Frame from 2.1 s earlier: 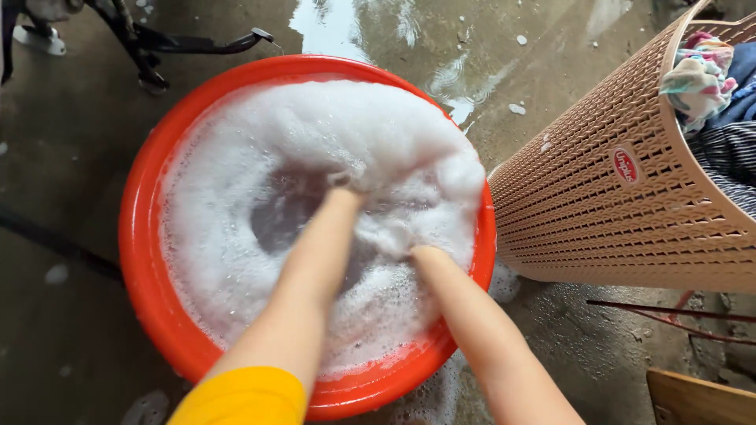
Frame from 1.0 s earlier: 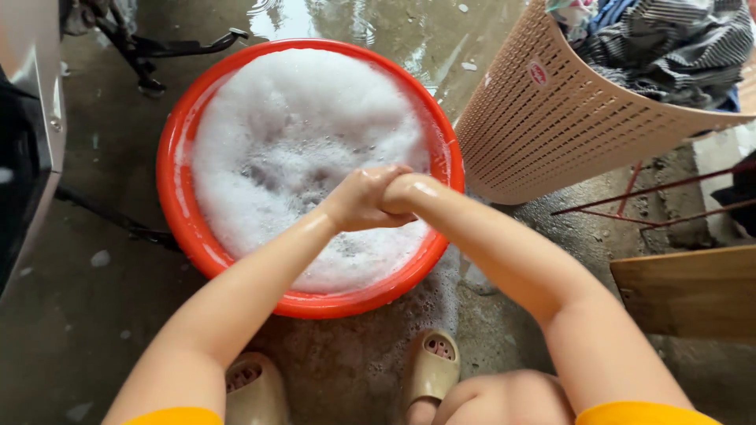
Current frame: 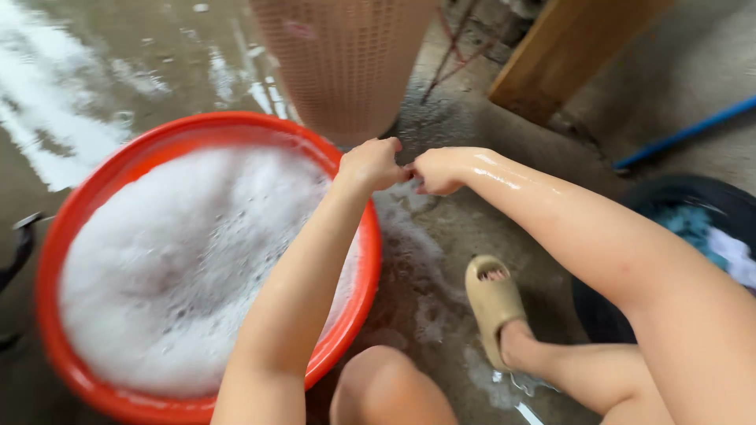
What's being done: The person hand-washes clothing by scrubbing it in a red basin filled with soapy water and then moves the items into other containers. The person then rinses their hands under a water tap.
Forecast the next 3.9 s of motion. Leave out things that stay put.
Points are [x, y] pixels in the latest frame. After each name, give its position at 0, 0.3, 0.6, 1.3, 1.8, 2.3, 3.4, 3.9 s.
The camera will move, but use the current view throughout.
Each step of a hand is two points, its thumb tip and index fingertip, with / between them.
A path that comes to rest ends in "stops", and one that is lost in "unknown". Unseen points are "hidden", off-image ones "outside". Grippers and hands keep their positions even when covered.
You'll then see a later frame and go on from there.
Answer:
brown floor mat: hidden hidden outside outside outside outside [493, 188] [249, 292]
left hand: [411, 178]/[394, 155] [460, 196]/[452, 165] [545, 238]/[543, 220] [608, 334]/[614, 311] [598, 322]/[601, 296] [596, 316]/[590, 303] [430, 257]/[428, 254] [373, 317]/[374, 312]
right hand: [421, 194]/[407, 180] [477, 205]/[468, 185] [574, 251]/[571, 228] outside/[716, 423] outside outside [611, 195]/[603, 175] [286, 268]/[256, 245]

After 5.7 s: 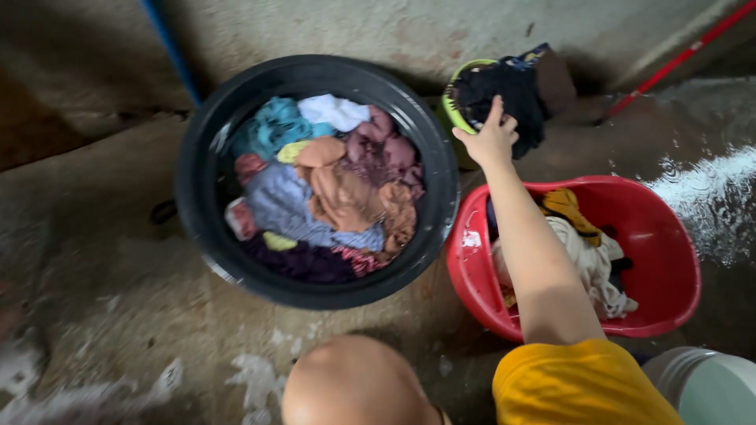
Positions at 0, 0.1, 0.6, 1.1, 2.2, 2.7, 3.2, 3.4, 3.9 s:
black cloth: [496, 100] [496, 100] [503, 90] [463, 73] [232, 133] outside outside hidden hidden
dark patchwork mat with zigzag pattern: [546, 77] [546, 77] [546, 77] [546, 77] [503, 65] [172, 126] outside outside outside
left hand: [63, 323]/[48, 311] [96, 290]/[83, 278] [308, 203]/[305, 188] [362, 100]/[399, 93] [124, 156]/[212, 130] outside outside outside unknown
right hand: [455, 134]/[500, 95] [467, 133]/[520, 96] [491, 109]/[522, 95] [451, 119]/[459, 84] [523, 55]/[556, 35] outside outside outside outside

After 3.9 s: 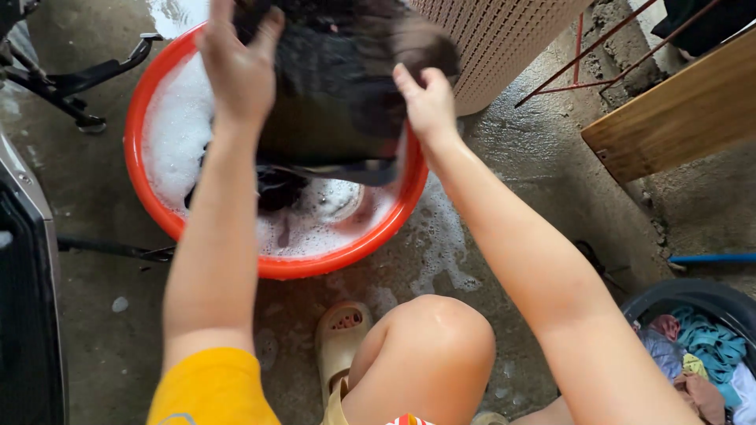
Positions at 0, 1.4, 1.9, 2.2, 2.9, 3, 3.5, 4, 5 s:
dark patchwork mat with zigzag pattern: [337, 89] [288, 140] [349, 132] stops
left hand: [280, 12]/outside [347, 174]/[336, 148] [440, 192]/[458, 163] [546, 260]/[564, 244] [689, 423]/[690, 412] outside outside outside [659, 172]/[668, 140]
right hand: [400, 73]/[405, 83] [424, 172]/[419, 158] [571, 261]/[567, 238] [692, 410]/[704, 389] outside outside outside outside unknown

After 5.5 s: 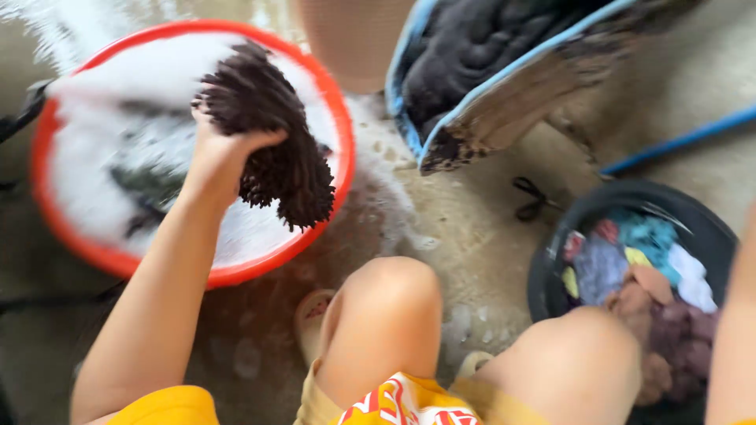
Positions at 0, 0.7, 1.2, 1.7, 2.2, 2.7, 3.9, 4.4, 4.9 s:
dark brown shaggy mat: [272, 130] [117, 186] [139, 170] [103, 150] [103, 150] [103, 150] [103, 150] hidden hidden
black and gray mat with blue trim: hidden [244, 147] [252, 152] [250, 144] [254, 173] [233, 87] [293, 199] [269, 228] hidden
left hand: [279, 135]/[255, 94] [246, 208]/[192, 162] [212, 209]/[214, 167] [276, 226]/[246, 193] [282, 217]/[249, 190] [195, 148]/[176, 130] [208, 121]/[195, 101] [218, 153]/[203, 141] [203, 188]/[180, 170]

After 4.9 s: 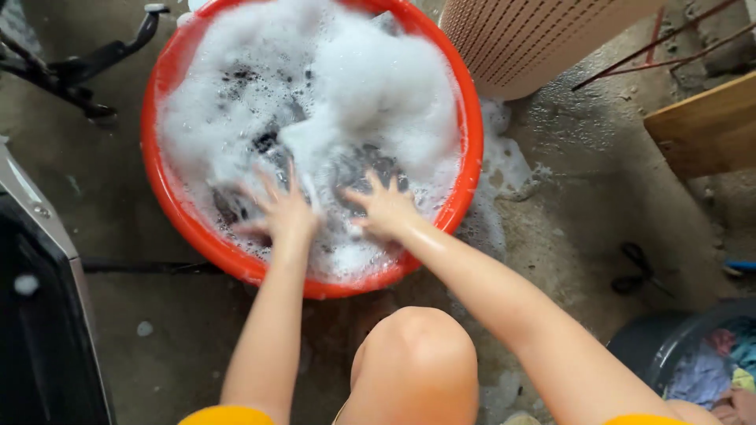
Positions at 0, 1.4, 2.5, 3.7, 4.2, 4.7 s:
gray and tan patchwork mat with blue trim: hidden outside outside hidden outside [472, 258]
left hand: [310, 200]/[293, 174] outside outside outside outside/[705, 350] [352, 219]/[349, 212]
right hand: [360, 229]/[351, 198] outside outside unknown

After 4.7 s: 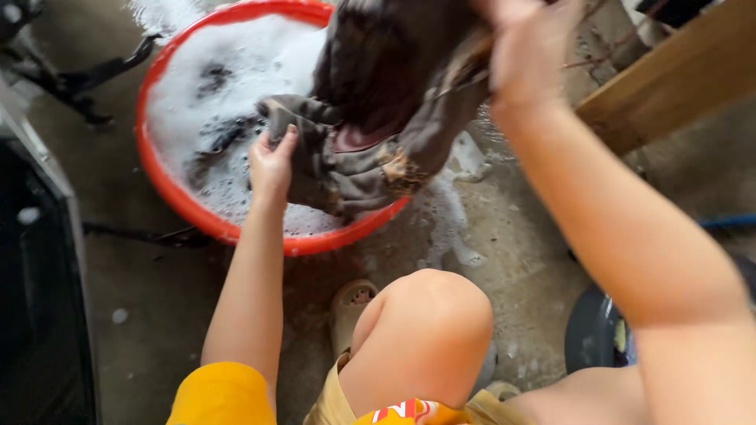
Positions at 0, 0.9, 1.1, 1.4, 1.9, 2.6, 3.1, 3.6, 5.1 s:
gray and tan patchwork mat with blue trim: [378, 112] [285, 170] [276, 174] [275, 170] [275, 170] [271, 206] [235, 181] [231, 170] hidden
left hand: [297, 131]/[297, 131] [319, 177]/[315, 149] [297, 189]/[301, 165] [245, 135]/[223, 120] [292, 146]/[268, 116] [271, 138]/[267, 117] [312, 127]/[308, 104] [292, 153]/[272, 150] [341, 150]/[347, 147]

